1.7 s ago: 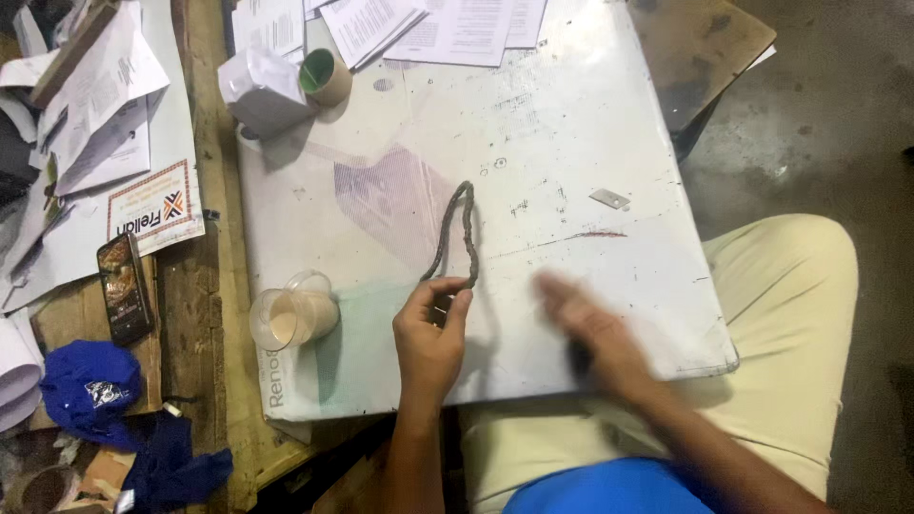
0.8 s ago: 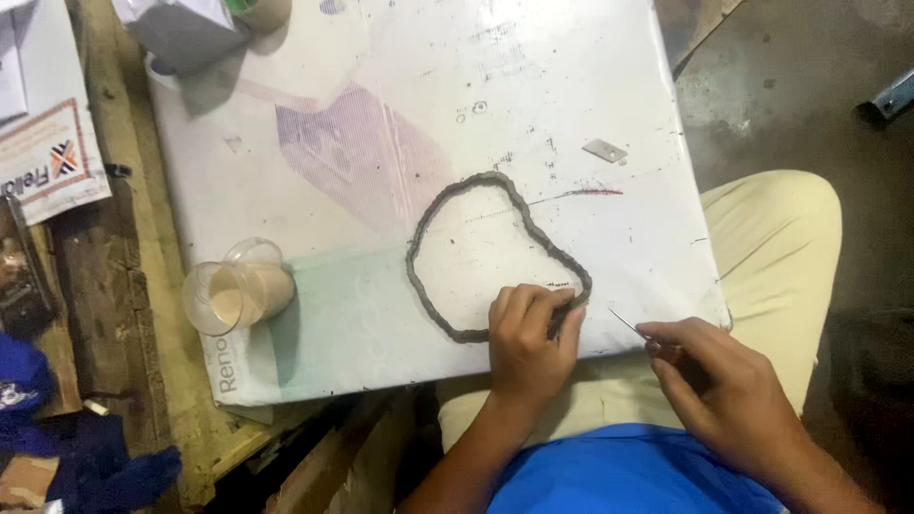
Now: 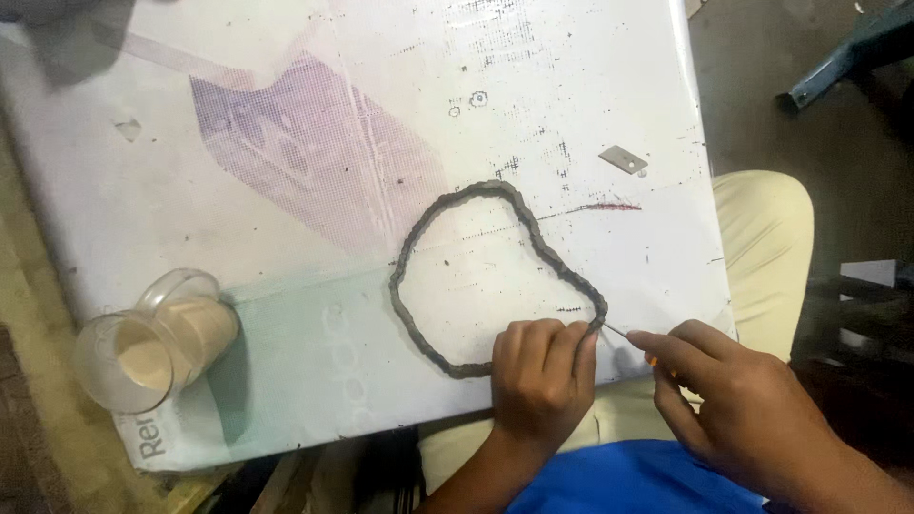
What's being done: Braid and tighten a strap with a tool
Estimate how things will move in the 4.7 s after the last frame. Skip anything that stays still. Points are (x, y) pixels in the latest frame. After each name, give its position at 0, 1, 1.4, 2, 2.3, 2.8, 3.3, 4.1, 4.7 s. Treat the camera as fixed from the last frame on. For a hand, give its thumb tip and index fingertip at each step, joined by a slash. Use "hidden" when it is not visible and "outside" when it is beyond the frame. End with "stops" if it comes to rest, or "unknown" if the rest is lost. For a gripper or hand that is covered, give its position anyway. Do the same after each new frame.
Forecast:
dark braided strap loop: (491, 283) (480, 273) (482, 276) (480, 281) (477, 284) (486, 283) (525, 281) (526, 278) (504, 279)
orange and black screwdriver: (657, 361) (642, 332) (644, 332) (637, 330) (651, 335) (673, 341) (683, 333) (673, 346) (666, 349)
left hand: (591, 332)/(584, 329) (557, 307)/(560, 329) (564, 320)/(563, 326) (569, 325)/(565, 340) (567, 326)/(569, 343) (591, 338)/(584, 338) (629, 320)/(610, 313) (610, 316)/(605, 308) (587, 316)/(589, 311)
right hand: (658, 382)/(632, 340) (647, 359)/(638, 351) (639, 333)/(630, 324) (634, 330)/(620, 321) (626, 365)/(621, 355) (663, 352)/(654, 324) (673, 345)/(666, 314) (672, 360)/(662, 329) (664, 363)/(637, 331)

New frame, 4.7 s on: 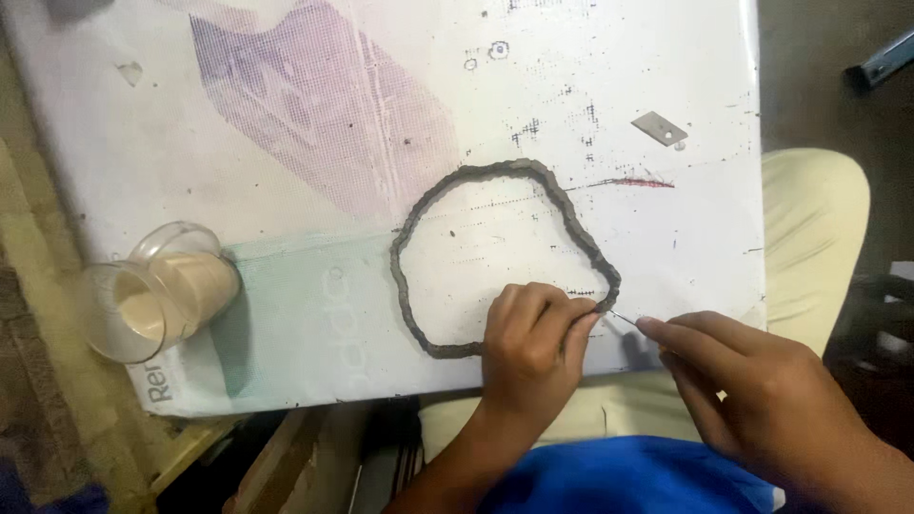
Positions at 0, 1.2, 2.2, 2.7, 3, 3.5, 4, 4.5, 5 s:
dark braided strap loop: (503, 261) (493, 261) stops
orange and black screwdriver: (671, 350) (676, 337) (678, 331) (670, 327) (666, 326) (649, 313) (663, 301) (651, 301) (662, 299)
left hand: (589, 307)/(591, 303) (573, 298)/(563, 313) (560, 300)/(554, 321) (562, 299)/(552, 322) (554, 298)/(550, 325) (572, 307)/(558, 327) (582, 311)/(563, 323) (583, 315)/(561, 324) (548, 309)/(554, 327)
right hand: (668, 364)/(642, 327) (688, 372)/(645, 318) (693, 365)/(662, 335) (691, 368)/(659, 344) (662, 333)/(655, 334) (651, 328)/(650, 335) (659, 309)/(649, 301) (651, 307)/(646, 322) (659, 310)/(670, 318)

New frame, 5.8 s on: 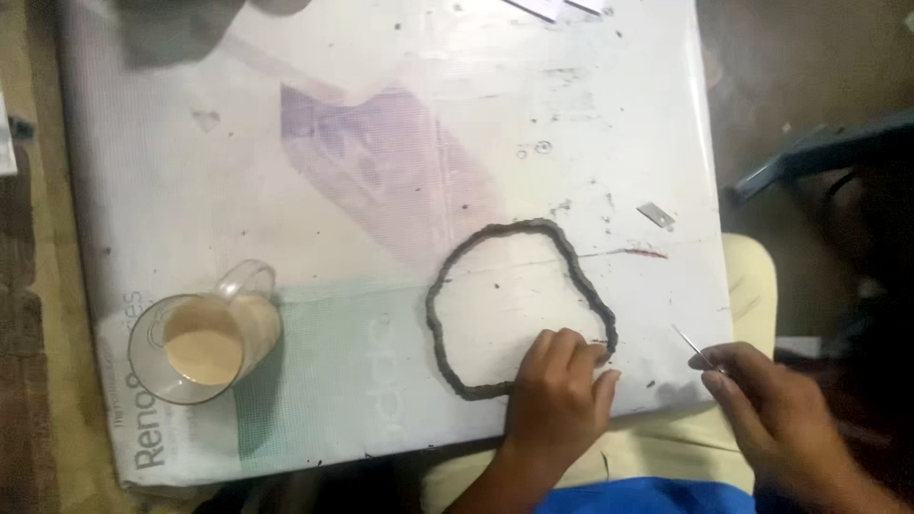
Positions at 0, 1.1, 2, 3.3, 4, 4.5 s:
dark braided strap loop: (520, 308) (563, 313) (580, 307) (560, 321) (543, 325) (540, 322)
orange and black screwdriver: (717, 371) (745, 358) (717, 356) (692, 368) (679, 369) (681, 368)
left hand: (613, 371)/(602, 354) (626, 346)/(623, 352) (641, 371)/(644, 344) (621, 354)/(610, 332) (608, 336)/(603, 346) (604, 329)/(597, 347)
right hand: (712, 381)/(700, 369) (745, 364)/(719, 347) (720, 361)/(699, 334) (681, 389)/(673, 354) (688, 388)/(652, 356) (697, 407)/(664, 365)

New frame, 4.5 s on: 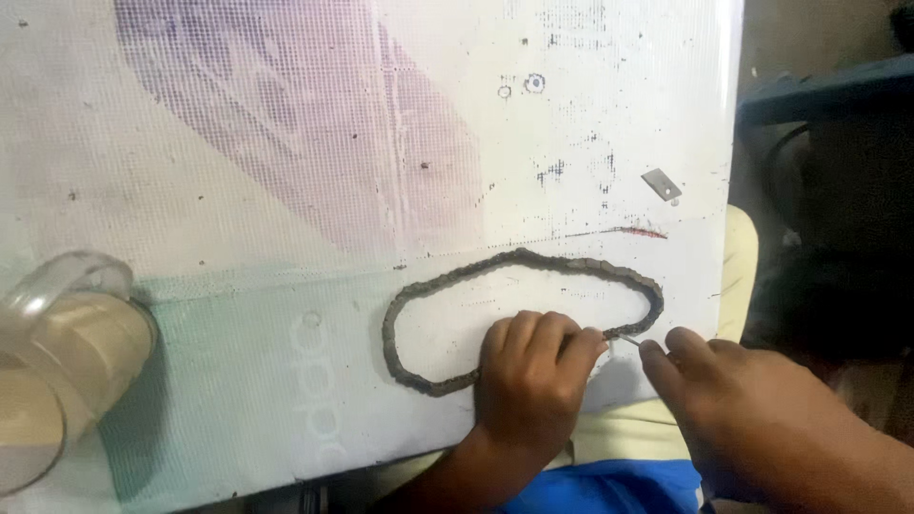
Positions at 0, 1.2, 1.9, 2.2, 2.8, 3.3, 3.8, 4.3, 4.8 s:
dark braided strap loop: (520, 317) (533, 313) (541, 311) (533, 312) (513, 307) (512, 305) (511, 313) (508, 319) (517, 316)
orange and black screwdriver: (668, 358) (683, 375) (688, 368) (681, 365) (673, 360) (675, 360) (678, 340) (677, 329) (720, 353)
left hand: (600, 330)/(590, 352) (637, 342)/(624, 322) (627, 323)/(629, 328) (620, 322)/(622, 326) (604, 308)/(604, 329) (586, 313)/(596, 338) (586, 319)/(600, 334) (589, 330)/(597, 347) (606, 332)/(610, 339)
right hand: (681, 401)/(650, 355) (678, 386)/(664, 356) (686, 378)/(670, 348) (685, 381)/(664, 346) (685, 386)/(655, 351) (686, 381)/(653, 347) (692, 356)/(672, 355) (682, 329)/(691, 346) (705, 362)/(693, 338)

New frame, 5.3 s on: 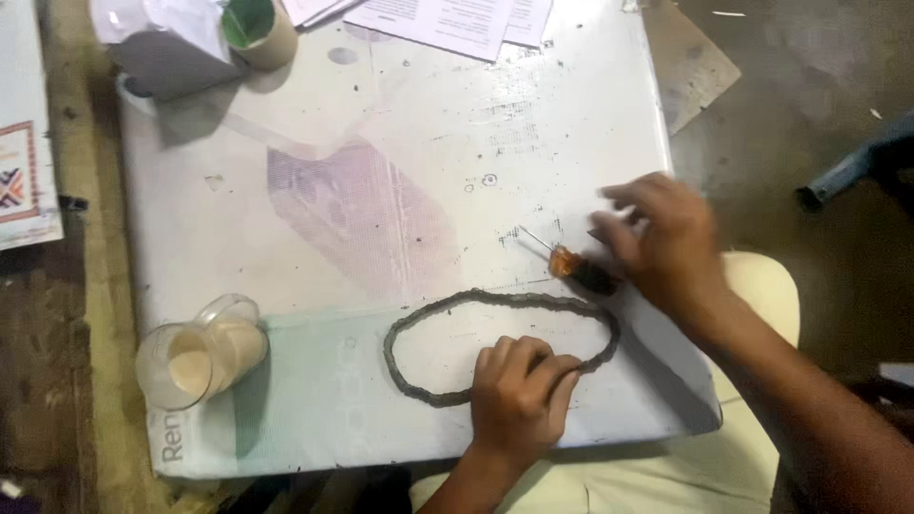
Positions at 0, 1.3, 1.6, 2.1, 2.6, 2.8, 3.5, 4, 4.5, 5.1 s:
dark braided strap loop: (500, 346) (509, 339) (517, 334) (505, 338) (501, 339) (504, 346) (510, 340) (503, 336) stops
small metal blade: hidden (674, 338) (658, 368) (616, 382) (581, 394) (588, 395) (572, 383) (573, 384) (578, 386) (580, 389)
left hand: (573, 368)/(573, 364) (592, 358)/(591, 360) (552, 330)/(558, 352) (561, 370)/(552, 353) (544, 364)/(538, 365) (552, 379)/(546, 375) (571, 373)/(564, 369) (567, 370)/(561, 370) (565, 377)/(563, 372) (572, 385)/(570, 379)
right hand: (595, 218)/(600, 196) (686, 326)/(676, 328) (675, 373)/(657, 362) (624, 385)/(614, 377) (593, 401)/(592, 392) (599, 407)/(594, 385) (582, 389)/(580, 391) (585, 390)/(583, 391) (589, 388)/(585, 399) (591, 393)/(589, 396)

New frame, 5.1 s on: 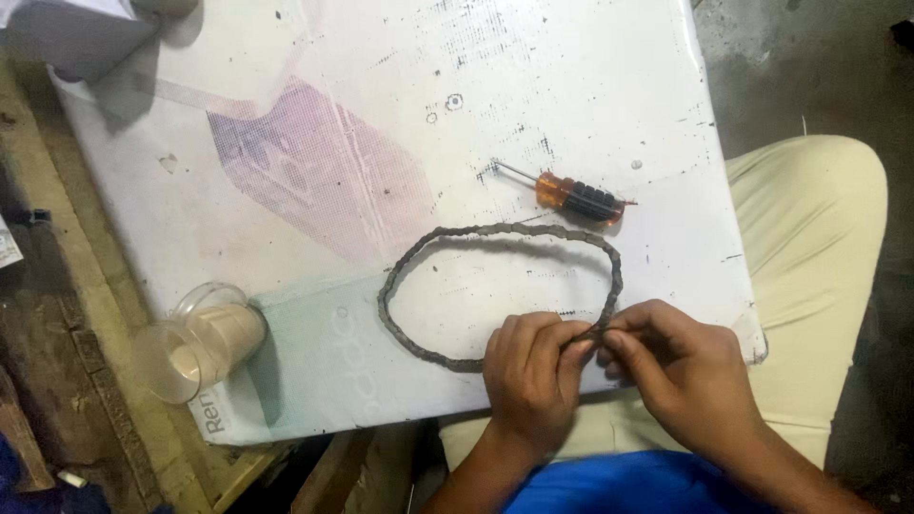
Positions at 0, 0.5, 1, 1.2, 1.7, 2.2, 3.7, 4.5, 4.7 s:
dark braided strap loop: (498, 296) (514, 341) (529, 399) (555, 381) (566, 356) (567, 352) (550, 333) (531, 312) (528, 311)
left hand: (583, 338)/(582, 329) (626, 427)/(611, 398) (661, 424)/(661, 402) (653, 393)/(664, 375) (669, 360)/(609, 277) (681, 347)/(654, 281) (654, 316)/(646, 317) (652, 329)/(634, 317) (658, 323)/(636, 302)
right hand: (612, 338)/(610, 341) (659, 403)/(649, 397) (688, 383)/(675, 383) (707, 376)/(697, 378) (713, 348)/(705, 358) (738, 306)/(729, 314) (691, 327)/(684, 312) (713, 332)/(703, 317) (684, 353)/(678, 308)

